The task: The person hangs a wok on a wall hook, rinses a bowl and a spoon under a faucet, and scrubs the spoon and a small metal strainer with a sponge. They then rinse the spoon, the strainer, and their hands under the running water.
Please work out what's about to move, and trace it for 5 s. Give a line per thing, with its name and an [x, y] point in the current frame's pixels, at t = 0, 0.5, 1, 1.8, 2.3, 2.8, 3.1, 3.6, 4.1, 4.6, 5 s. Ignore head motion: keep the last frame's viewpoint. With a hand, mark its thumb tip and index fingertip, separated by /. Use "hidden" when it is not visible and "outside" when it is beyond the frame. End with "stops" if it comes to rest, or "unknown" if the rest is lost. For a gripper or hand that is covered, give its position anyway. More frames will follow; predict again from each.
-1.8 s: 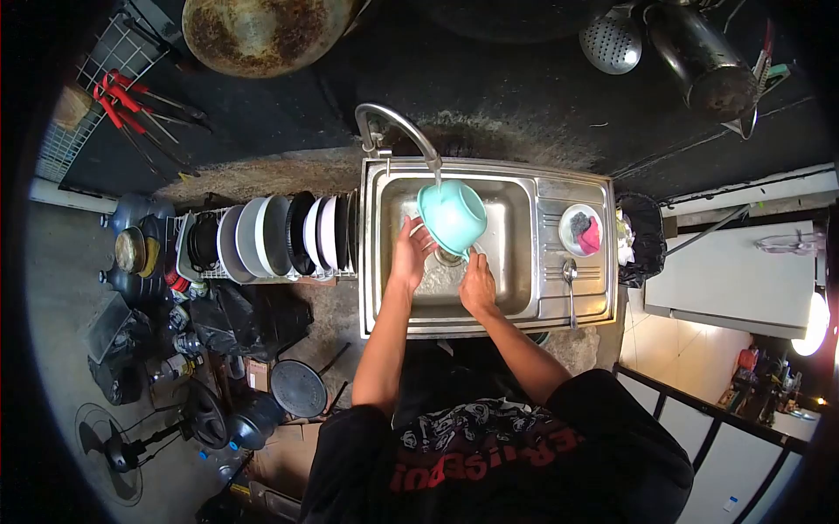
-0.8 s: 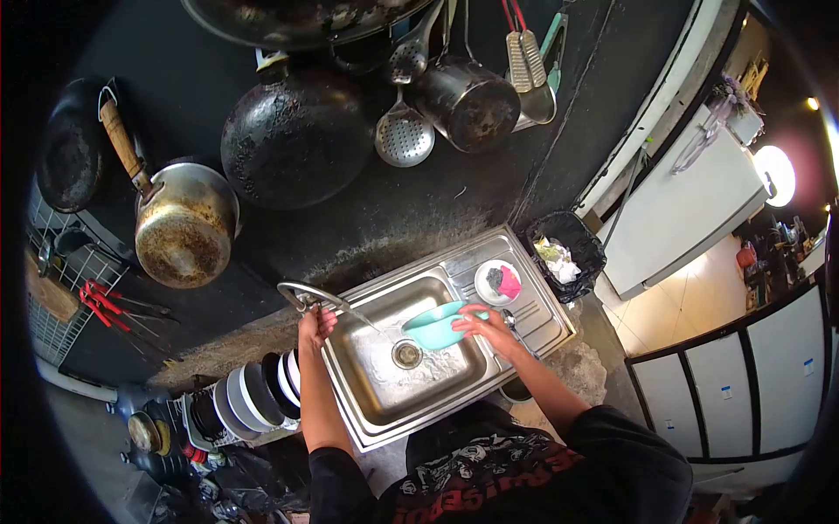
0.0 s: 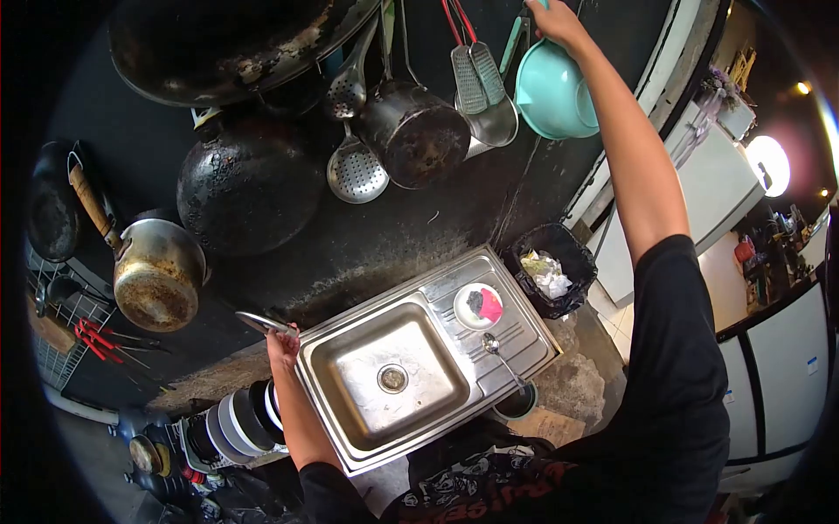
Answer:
teal plastic dipper bowl: [556, 89] [560, 95] [552, 106] [536, 127] stops
pair of metal spoons: [499, 356] [499, 356] [499, 356] [463, 373] [371, 388] [361, 410] [362, 407] [388, 382] [392, 377] stops
pink sponge: [490, 307] [490, 307] [490, 307] [490, 307] [490, 307] [487, 305] [492, 305] [419, 366] [409, 363] [424, 358] [417, 358]
left hand: [271, 326]/[285, 324] [276, 331]/[292, 329] [280, 331]/[296, 332] [350, 359]/[365, 365] [374, 392]/[383, 395] [368, 408]/[366, 417] [372, 408]/[367, 412] [401, 384]/[393, 386] [414, 388]/[409, 384] stops
right hand: [531, 3]/[535, 17] [528, 7]/[537, 15] [542, 93]/[558, 71] [462, 375]/[463, 378] [386, 403]/[386, 403] [487, 304]/[494, 293] [493, 297]/[496, 293] [436, 360]/[426, 360] [408, 359]/[405, 364] [422, 350]/[415, 364] [414, 351]/[412, 355]

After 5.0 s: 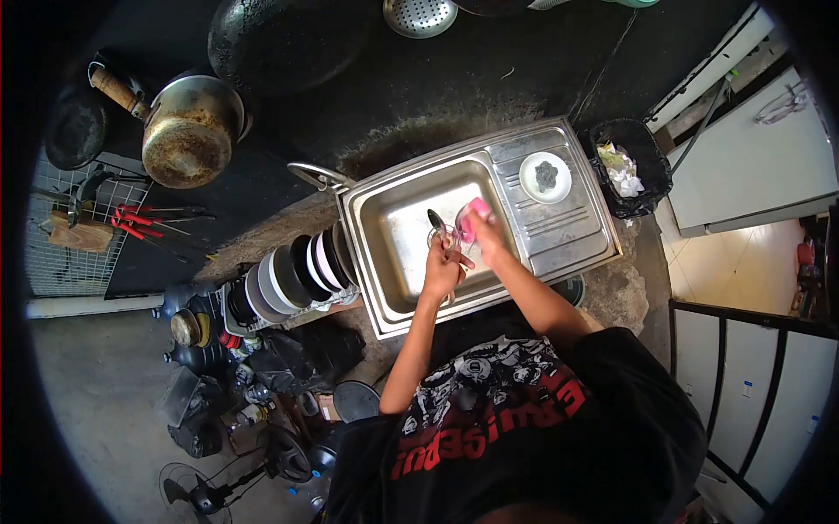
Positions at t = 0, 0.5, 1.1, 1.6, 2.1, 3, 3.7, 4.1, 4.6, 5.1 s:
pair of metal spoons: [442, 231] [438, 230] [446, 243] [458, 232] [458, 227] [476, 253] [444, 249] [446, 252] [427, 260] [391, 268]
pink sponge: [472, 217] [468, 225] [462, 228] [470, 220] [489, 221] [471, 232] [463, 235] [460, 241] [545, 178] [541, 184]
left hand: [459, 245]/[454, 245] [434, 238]/[448, 249] [463, 251]/[461, 254] [470, 253]/[466, 256] [462, 251]/[457, 259] [474, 272]/[468, 277] [449, 261]/[447, 267] [455, 264]/[452, 270] [428, 277]/[427, 275] [404, 280]/[404, 284]
right hand: [469, 209]/[467, 214] [487, 213]/[472, 212] [461, 225]/[455, 218] [466, 219]/[463, 212] [503, 202]/[488, 200] [478, 210]/[470, 224] [458, 229]/[466, 241] [455, 240]/[458, 250] [543, 176]/[551, 180] [344, 167]/[341, 183]

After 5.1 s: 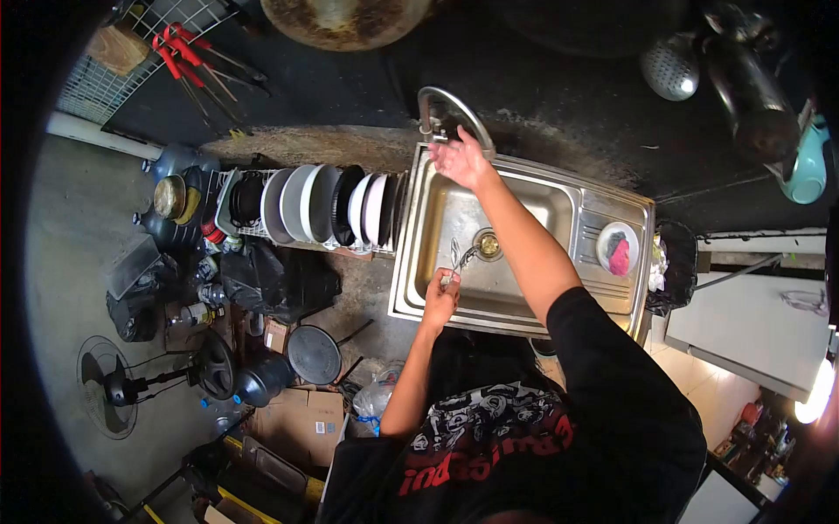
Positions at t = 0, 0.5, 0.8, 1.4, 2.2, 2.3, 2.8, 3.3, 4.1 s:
pair of metal spoons: [458, 261] [444, 216] [458, 206] [474, 211] [482, 211] [489, 212] [486, 204] [485, 212] [470, 202]
metal faucet lever: [439, 136] [447, 154] [442, 148] stops
left hand: [459, 276]/[455, 279] [447, 227]/[446, 234] [465, 210]/[466, 217] [474, 217]/[480, 224] [481, 219]/[485, 226] [488, 219]/[491, 226] [490, 200]/[493, 225] [481, 195]/[489, 230] [480, 203]/[478, 224]
right hand: [458, 127]/[441, 140] [450, 159]/[455, 150] [483, 185]/[475, 185] [486, 198]/[491, 190] [501, 197]/[500, 201] [507, 196]/[506, 201] [512, 204]/[507, 197] [481, 198]/[487, 197] [506, 248]/[504, 247]

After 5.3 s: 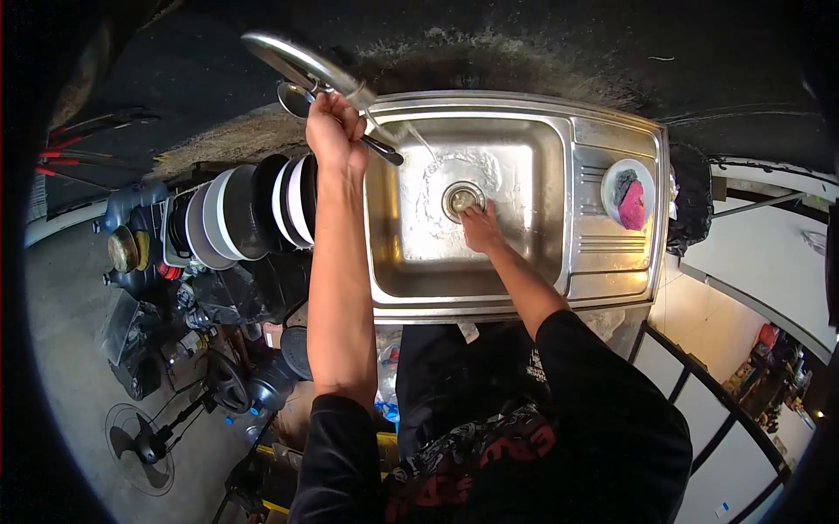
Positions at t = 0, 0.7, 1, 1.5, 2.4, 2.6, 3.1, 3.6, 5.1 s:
pair of metal spoons: [321, 115] [377, 257] [377, 277] [391, 245] [429, 244] [456, 244] [483, 266] [493, 279] [463, 304]
small metal sink strainer: [463, 200] [468, 205] [476, 219] [508, 256] [539, 287] [596, 297] [778, 243] [746, 220] [675, 229]
left hand: [327, 95]/[345, 81] [378, 238]/[396, 234] [379, 263]/[397, 260] [395, 246]/[412, 256] [437, 248]/[441, 261] [459, 251]/[463, 265] [487, 263]/[495, 269] [497, 268]/[501, 275] [463, 289]/[470, 296]
right hand: [469, 229]/[463, 213] [471, 220]/[468, 216] [482, 237]/[479, 234] [512, 266]/[509, 259] [536, 286]/[534, 280] [581, 289]/[582, 279] [759, 244]/[758, 236] [734, 225]/[732, 219] [661, 238]/[658, 235]

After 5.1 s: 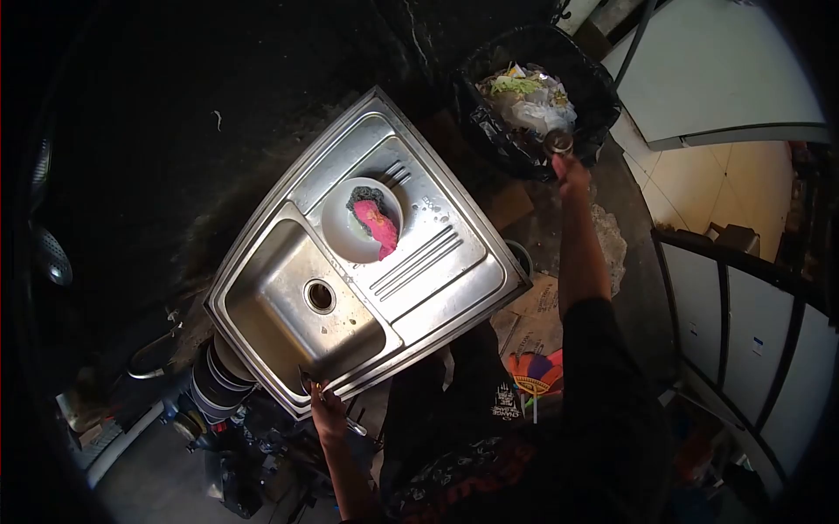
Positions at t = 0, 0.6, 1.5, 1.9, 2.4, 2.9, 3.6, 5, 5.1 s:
pair of metal spoons: [319, 394] [301, 411] [189, 333] [197, 348] [210, 364] [216, 356] [216, 358] [233, 351] [239, 346]
small metal sink strainer: [558, 141] [516, 139] [199, 328] [206, 331] [218, 326] [222, 334] [218, 339] [235, 333] [233, 338]
left hand: [312, 385]/[325, 384] [284, 394]/[299, 398] [178, 316]/[183, 319] [187, 332]/[198, 334] [205, 355]/[209, 348] [213, 349]/[215, 342] [210, 350]/[219, 345] [226, 345]/[228, 328] [233, 343]/[237, 326]
right hand: [561, 159]/[558, 157] [538, 158]/[528, 150] [199, 336]/[200, 332] [208, 341]/[208, 339] [222, 339]/[223, 335] [222, 345]/[225, 341] [224, 367]/[221, 361] [239, 362]/[216, 332] [240, 360]/[218, 329]

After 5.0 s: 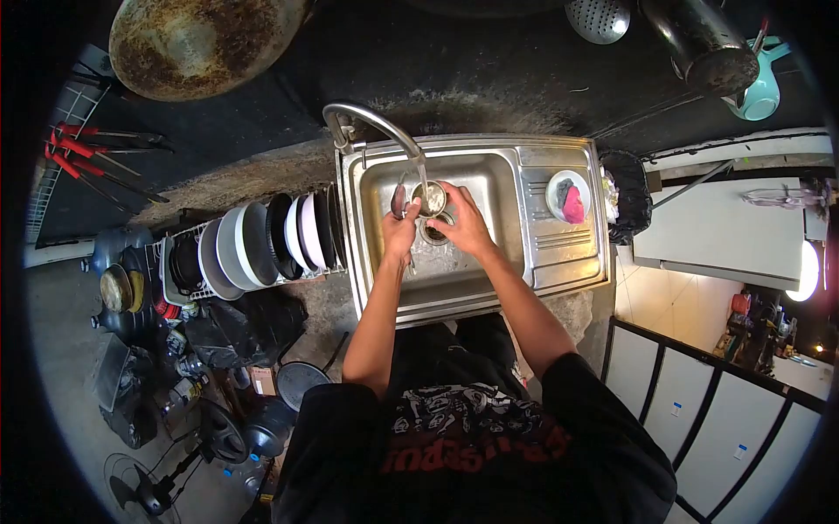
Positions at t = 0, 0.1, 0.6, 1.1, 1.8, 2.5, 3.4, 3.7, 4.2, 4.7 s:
pair of metal spoons: [400, 212] [407, 213] [371, 218] [349, 176] [330, 156] [362, 224] [371, 294] [344, 213] [351, 162] [356, 173]
small metal sink strainer: [430, 198] [432, 200] [442, 221] [479, 235] [578, 250] [523, 251] [436, 228] stops
metal faucet lever: [363, 151] [363, 151] [363, 151] [366, 150] [357, 133] [350, 137] [350, 137] [350, 137] [355, 134] [363, 148]
left hand: [418, 200]/[408, 189] [423, 204]/[413, 194] [371, 197]/[375, 193] [353, 154]/[366, 152] [336, 137]/[339, 144] [371, 206]/[383, 211] [382, 279]/[391, 286] [356, 183]/[364, 192] [360, 125]/[366, 140] [370, 150]/[367, 151]
right hand: [431, 224]/[441, 181] [431, 223]/[442, 181] [435, 239]/[452, 208] [468, 248]/[487, 229] [566, 255]/[585, 242] [531, 246]/[529, 235] [447, 244]/[449, 244] [421, 189]/[420, 183] [420, 164]/[412, 156] [416, 167]/[414, 165]

